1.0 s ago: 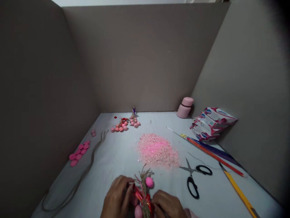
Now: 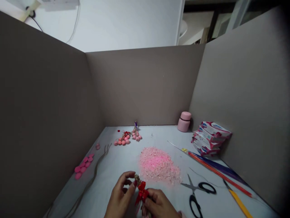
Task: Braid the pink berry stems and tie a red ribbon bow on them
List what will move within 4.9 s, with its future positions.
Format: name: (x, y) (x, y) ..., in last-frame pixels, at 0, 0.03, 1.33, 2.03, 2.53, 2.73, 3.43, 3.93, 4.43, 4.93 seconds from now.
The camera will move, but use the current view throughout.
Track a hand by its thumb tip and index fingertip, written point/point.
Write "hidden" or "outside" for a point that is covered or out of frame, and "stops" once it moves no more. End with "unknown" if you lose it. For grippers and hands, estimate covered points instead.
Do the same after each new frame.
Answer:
pink berry bunch with red ribbon bow: (141, 196) (142, 196) (145, 194) (145, 198) (146, 196) (145, 195) (145, 197) (141, 190) (143, 191) (145, 195)
left hand: (137, 182)/(138, 173) (138, 184)/(137, 172) (144, 177)/(143, 180) (142, 179)/(144, 184) (146, 186)/(145, 179) (143, 180)/(140, 175) (147, 186)/(143, 176) (144, 181)/(141, 175) (145, 179)/(142, 173) (137, 177)/(140, 170)
right hand: (142, 196)/(140, 205) (142, 196)/(140, 205) (147, 191)/(144, 194) (145, 190)/(143, 192) (146, 184)/(146, 182) (146, 187)/(144, 188) (144, 195)/(144, 198) (143, 196)/(143, 201) (140, 199)/(139, 202) (141, 196)/(139, 202)

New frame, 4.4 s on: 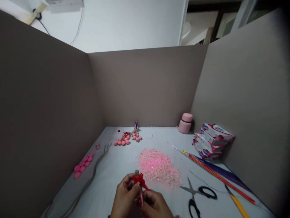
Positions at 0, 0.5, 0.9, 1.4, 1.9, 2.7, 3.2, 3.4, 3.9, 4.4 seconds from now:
pink berry bunch with red ribbon bow: (140, 193) (142, 197) (140, 197) (142, 167) (146, 149) (147, 165) (145, 158) (143, 160) (146, 151) (148, 149)
left hand: (143, 181)/(140, 174) (135, 178)/(138, 171) (129, 183)/(146, 197) (139, 194)/(144, 187) (148, 154)/(146, 142) (148, 149)/(153, 150) (146, 151)/(146, 149) (145, 151)/(145, 153) (132, 144)/(135, 142) (145, 158)/(146, 150)
right hand: (137, 201)/(137, 204) (138, 198)/(135, 204) (137, 179)/(137, 183) (139, 149)/(140, 151) (141, 139)/(142, 139) (148, 142)/(143, 142) (149, 143)/(146, 140) (145, 148)/(141, 147) (146, 137)/(142, 138) (149, 128)/(144, 126)

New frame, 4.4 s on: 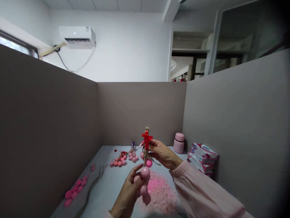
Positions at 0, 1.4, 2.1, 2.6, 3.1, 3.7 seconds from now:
pink berry bunch with red ribbon bow: (146, 165) (150, 161) (147, 154) (148, 151) (146, 141) (145, 130)
left hand: (143, 174)/(144, 167) (142, 157)/(139, 154) (148, 136)/(148, 137) (148, 131)/(148, 130) (148, 118)/(147, 122) (148, 111)/(147, 111)
right hand: (146, 145)/(142, 144) (151, 145)/(147, 143) (152, 140)/(148, 141) (146, 136)/(143, 141) (145, 131)/(143, 135) (144, 120)/(143, 122)

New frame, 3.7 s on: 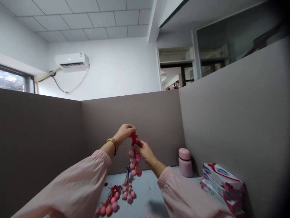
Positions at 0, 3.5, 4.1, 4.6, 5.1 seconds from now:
pink berry bunch with red ribbon bow: (135, 156) (136, 178) (140, 187) (140, 188) hidden
left hand: (137, 128)/(137, 128) (122, 210)/(123, 209) stops
right hand: (132, 143)/(132, 145) (135, 164)/(133, 168) (136, 172)/(134, 174) (134, 172)/(134, 172) unknown

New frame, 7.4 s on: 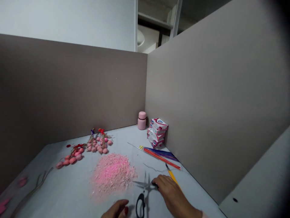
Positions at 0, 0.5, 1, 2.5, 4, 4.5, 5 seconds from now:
black-handled scissors: (146, 188) (143, 191) (177, 176) (190, 182) stops
pile of pink soap shavings: (113, 173) (113, 173) (113, 173) (113, 173) (111, 173) (113, 170) (117, 168)
thin gray wire: (154, 169) (154, 169) (154, 169) (158, 162) (155, 162) stops
right hand: (163, 189)/(152, 186) (150, 203)/(149, 185) (175, 180)/(173, 170) (167, 166)/(164, 168) stops

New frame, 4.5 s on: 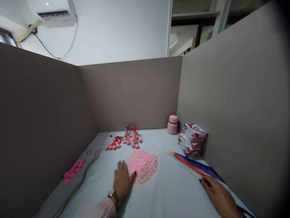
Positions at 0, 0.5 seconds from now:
left hand: (134, 173)/(126, 164) (137, 160)/(132, 153)

